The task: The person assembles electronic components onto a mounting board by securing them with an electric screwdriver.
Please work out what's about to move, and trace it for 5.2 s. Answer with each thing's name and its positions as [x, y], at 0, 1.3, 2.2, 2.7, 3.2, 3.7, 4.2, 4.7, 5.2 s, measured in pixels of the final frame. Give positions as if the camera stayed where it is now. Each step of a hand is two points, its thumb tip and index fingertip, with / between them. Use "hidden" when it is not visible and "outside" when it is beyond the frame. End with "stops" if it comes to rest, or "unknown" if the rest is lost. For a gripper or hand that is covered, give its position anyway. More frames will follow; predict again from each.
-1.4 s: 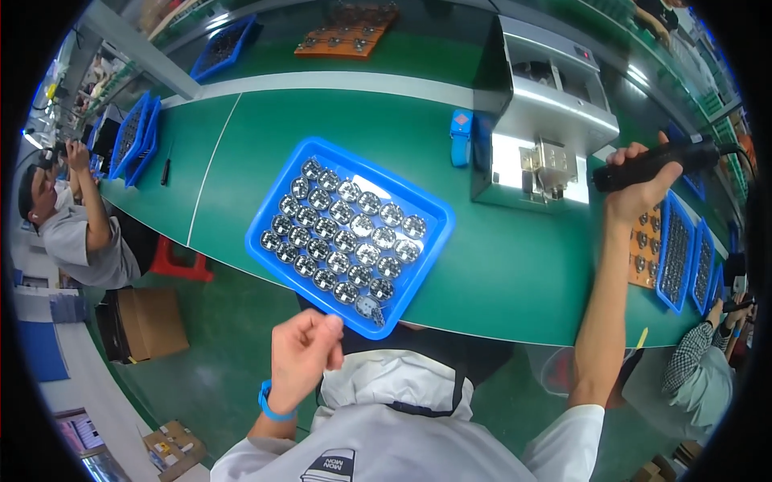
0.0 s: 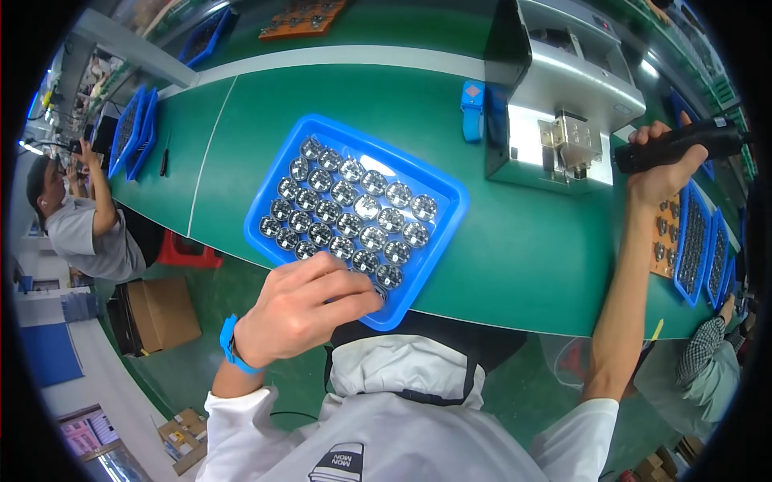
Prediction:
left hand: [349, 304]/[372, 297] [364, 309]/[376, 300] [357, 305]/[374, 295] [355, 300]/[380, 295] [350, 294]/[378, 293] [352, 294]/[371, 289] [349, 299]/[370, 287] [350, 299]/[372, 288] [356, 305]/[372, 294]

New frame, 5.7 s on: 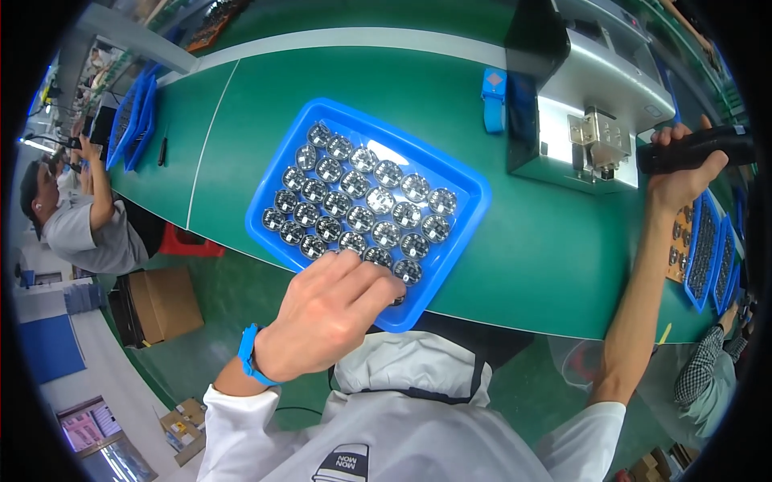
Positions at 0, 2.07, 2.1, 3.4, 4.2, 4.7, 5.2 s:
blue plastic tray of round components: [368, 212] [368, 212] [368, 212] [368, 212] [463, 250] [467, 249] [462, 243]
round metal electronic component: [394, 296] [392, 299] [392, 299] [389, 292] [518, 316] [512, 315] [511, 314]
left hand: [378, 300]/[393, 287] [367, 298]/[390, 297] [366, 298]/[392, 296] [259, 194]/[256, 176] [360, 253]/[353, 230] [489, 365]/[500, 327] [492, 354]/[499, 318]
right hand: [719, 156]/[693, 115] [719, 152]/[692, 111] [719, 152]/[692, 111] [719, 153]/[693, 114] [718, 155]/[691, 109] [725, 176]/[714, 123] [727, 184]/[716, 124]

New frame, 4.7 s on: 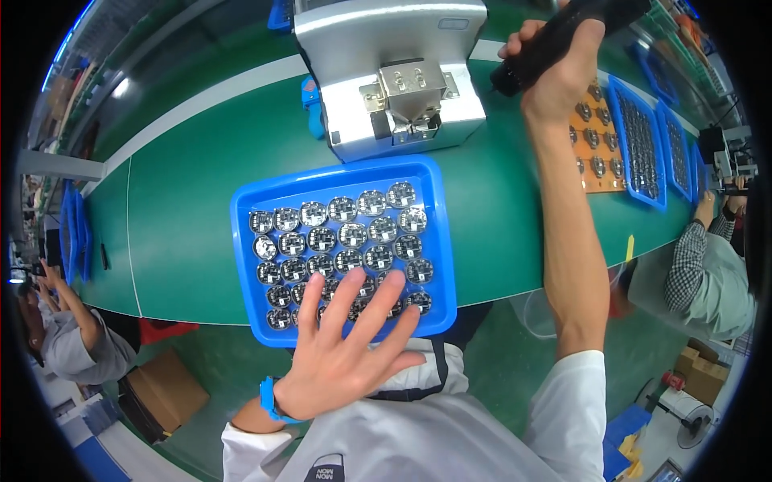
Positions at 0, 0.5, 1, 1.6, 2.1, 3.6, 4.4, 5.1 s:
black electric screwdriver: [561, 39] [559, 41] [567, 42] [570, 45] [578, 53] [597, 49] [602, 28] [608, 39]
left hand: [419, 359]/[410, 319] [420, 347]/[407, 310] [317, 206]/[306, 199] [307, 180]/[320, 175] [288, 186]/[309, 177] [346, 281]/[343, 242] [372, 301]/[377, 240] [374, 294]/[371, 238]
right hand: [619, 49]/outside [623, 55]/outside [597, 35]/[553, 7] [604, 45]/[557, 10] [607, 47]/[562, 15] [644, 55]/[583, 3] unknown

